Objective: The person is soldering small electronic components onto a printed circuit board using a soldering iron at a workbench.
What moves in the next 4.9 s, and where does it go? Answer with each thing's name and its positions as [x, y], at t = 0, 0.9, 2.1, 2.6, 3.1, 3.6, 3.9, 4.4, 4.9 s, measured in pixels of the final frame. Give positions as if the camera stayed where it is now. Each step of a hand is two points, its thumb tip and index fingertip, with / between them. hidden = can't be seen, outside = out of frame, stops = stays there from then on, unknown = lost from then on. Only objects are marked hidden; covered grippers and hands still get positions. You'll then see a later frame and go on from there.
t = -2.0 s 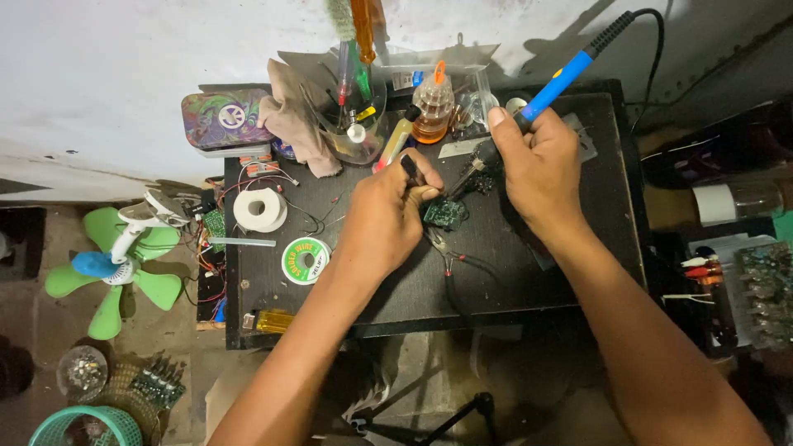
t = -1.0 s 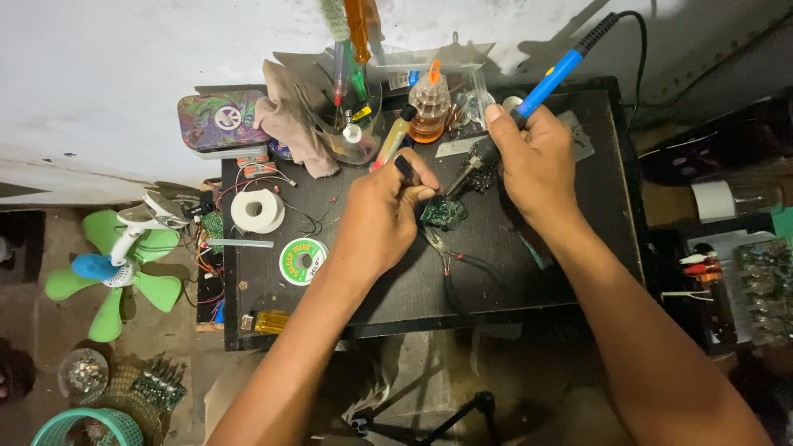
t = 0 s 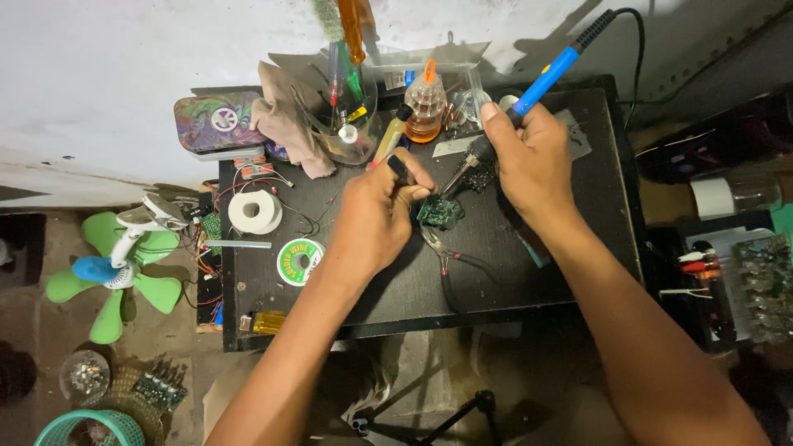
blue soldering iron: [518, 111] [518, 112] [519, 114] [519, 113] [519, 113] [520, 112] [540, 109] [520, 115] [513, 114]
right hand: [493, 104]/[497, 133] [493, 106]/[498, 134] [492, 110]/[495, 138] [492, 109]/[495, 140] [495, 106]/[500, 138] [494, 107]/[500, 143] [512, 103]/[514, 134] [492, 113]/[497, 144] [486, 112]/[498, 147]

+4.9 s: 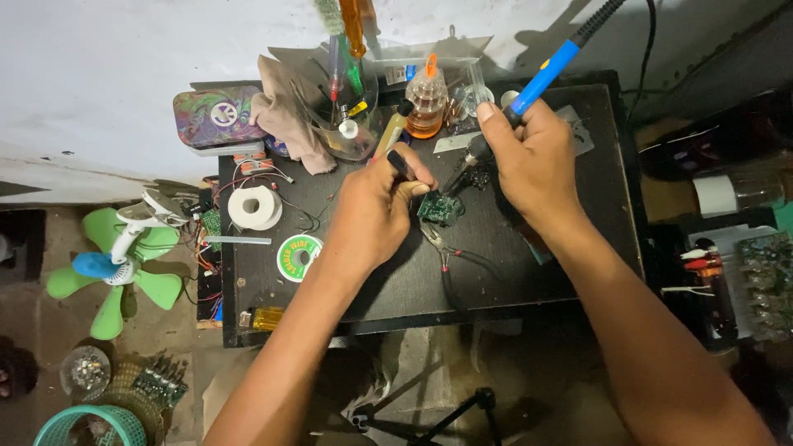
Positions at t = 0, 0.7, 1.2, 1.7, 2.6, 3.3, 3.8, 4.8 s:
right hand: [488, 107]/[500, 143] [486, 110]/[492, 144] [488, 102]/[499, 140] [488, 104]/[500, 145] [494, 98]/[499, 124] [499, 101]/[501, 130] stops

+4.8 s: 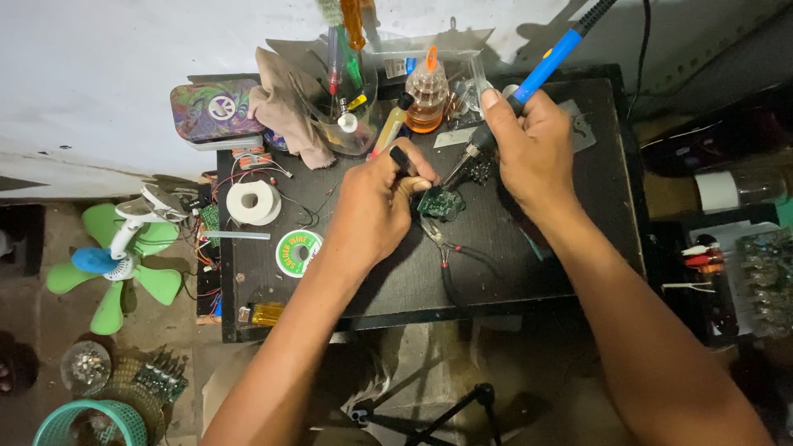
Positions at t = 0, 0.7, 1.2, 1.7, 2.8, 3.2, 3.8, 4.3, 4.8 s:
blue soldering iron: [519, 98] [521, 98] [526, 98] [524, 101] [538, 94] [609, 108] [615, 139] [595, 152] [617, 171]
metal tweezers: [409, 167] [411, 167] [414, 166] [411, 167] [416, 171] [370, 174] [394, 257] [421, 290] [433, 301]
left hand: [429, 172]/[429, 172] [430, 172]/[431, 173] [430, 173]/[431, 174] [432, 173]/[431, 172] [409, 179]/[427, 181] [393, 161]/[396, 156] [427, 230]/[421, 210] [418, 284]/[404, 258] [409, 294]/[402, 266]
right hand: [492, 93]/[499, 129] [493, 92]/[500, 132] [501, 86]/[505, 117] [495, 96]/[498, 126] [509, 86]/[522, 117] [593, 90]/[585, 120] [612, 115]/[583, 111] [599, 134]/[578, 145] [633, 159]/[610, 168]

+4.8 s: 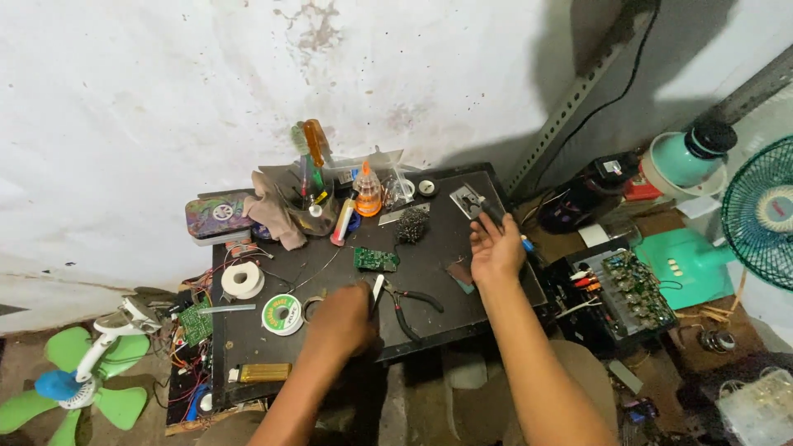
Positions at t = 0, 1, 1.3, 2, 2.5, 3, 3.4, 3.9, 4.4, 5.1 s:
metal tweezers: [375, 295] [360, 316] stops
small green circuit board: [375, 260] [378, 261] [376, 257] [395, 276] [382, 244] [377, 247] [380, 249] [382, 250] [381, 250] [376, 253]
steel wool ball: [413, 225] [413, 225] [413, 225] [430, 302] [385, 315] stops
left hand: [370, 332]/[363, 312] [358, 263]/[353, 261] [351, 257]/[350, 255] [369, 260]/[371, 259] [394, 260]/[376, 213] [390, 264]/[379, 213] [392, 268]/[379, 215] [394, 270]/[380, 219] [395, 272]/[380, 223] [384, 271]/[367, 226]
right hand: [507, 215]/[498, 225] [508, 217]/[486, 220] [505, 223]/[486, 229] [396, 262]/[375, 249] [391, 236]/[382, 227] [386, 240]/[383, 233] [387, 238]/[385, 230] [387, 242]/[386, 231] [384, 238]/[383, 231] [383, 236]/[381, 232]

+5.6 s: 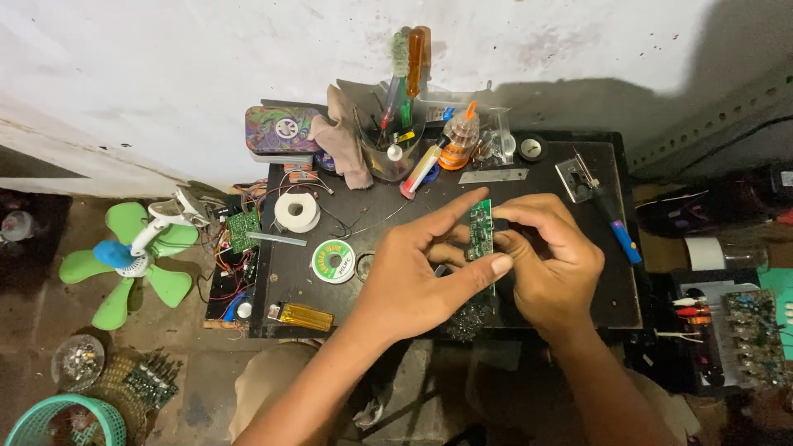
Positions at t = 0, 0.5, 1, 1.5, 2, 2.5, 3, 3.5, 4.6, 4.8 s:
small green circuit board: [481, 240] [481, 240] [478, 245] [479, 249] [508, 216] [597, 184] [535, 247] [508, 286] [501, 279] [500, 282]
steel wool ball: [466, 321] [466, 321] [466, 321] [466, 321] [473, 294] [479, 272] [544, 250] stops
left hand: [502, 262]/[485, 192] [501, 262]/[485, 192] [500, 265]/[484, 195] [501, 267]/[487, 198] [494, 280]/[476, 206] [484, 282]/[473, 278] [537, 307]/[494, 172] [533, 354]/[525, 214] [502, 314]/[516, 210] [501, 321]/[514, 211]
right hand: [496, 224]/[495, 214] [496, 224]/[492, 214] [496, 224]/[492, 216] [498, 225]/[494, 216] [529, 198]/[529, 187] [624, 174]/[631, 158] [557, 227]/[551, 211] [527, 270]/[528, 243] [539, 265]/[529, 236] [531, 262]/[527, 234]

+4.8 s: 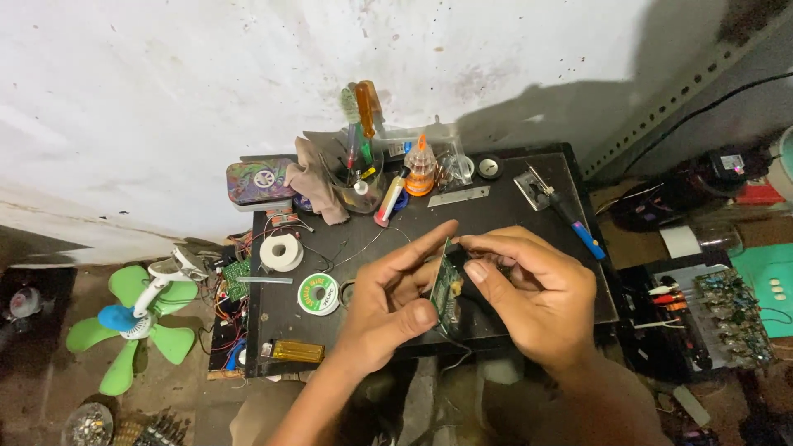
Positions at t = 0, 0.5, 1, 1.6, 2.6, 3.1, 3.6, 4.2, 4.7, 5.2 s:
small green circuit board: [444, 286] [451, 287] [454, 293] [468, 300] [467, 339] [464, 332] [436, 277] [441, 263] [434, 263] [434, 263]
small black rectangular component: [457, 256] [457, 256] [457, 265] [465, 274] [455, 309] [455, 304] [503, 240] [496, 254] [480, 258] [458, 273]
left hand: [429, 315]/[452, 224] [451, 327]/[452, 226] [478, 341]/[457, 235] [442, 298]/[451, 250] [434, 292]/[435, 308] [436, 290]/[435, 302] [408, 252]/[410, 246] [426, 250]/[425, 245] [434, 256]/[442, 238] [442, 275]/[442, 263]
right hand: [471, 265]/[464, 242] [463, 266]/[459, 246] [462, 273]/[453, 254] [473, 269]/[459, 264] [455, 307]/[445, 305] [454, 296]/[441, 298] [512, 234]/[501, 218] [511, 248]/[499, 233] [493, 263]/[488, 246] [458, 281]/[467, 267]

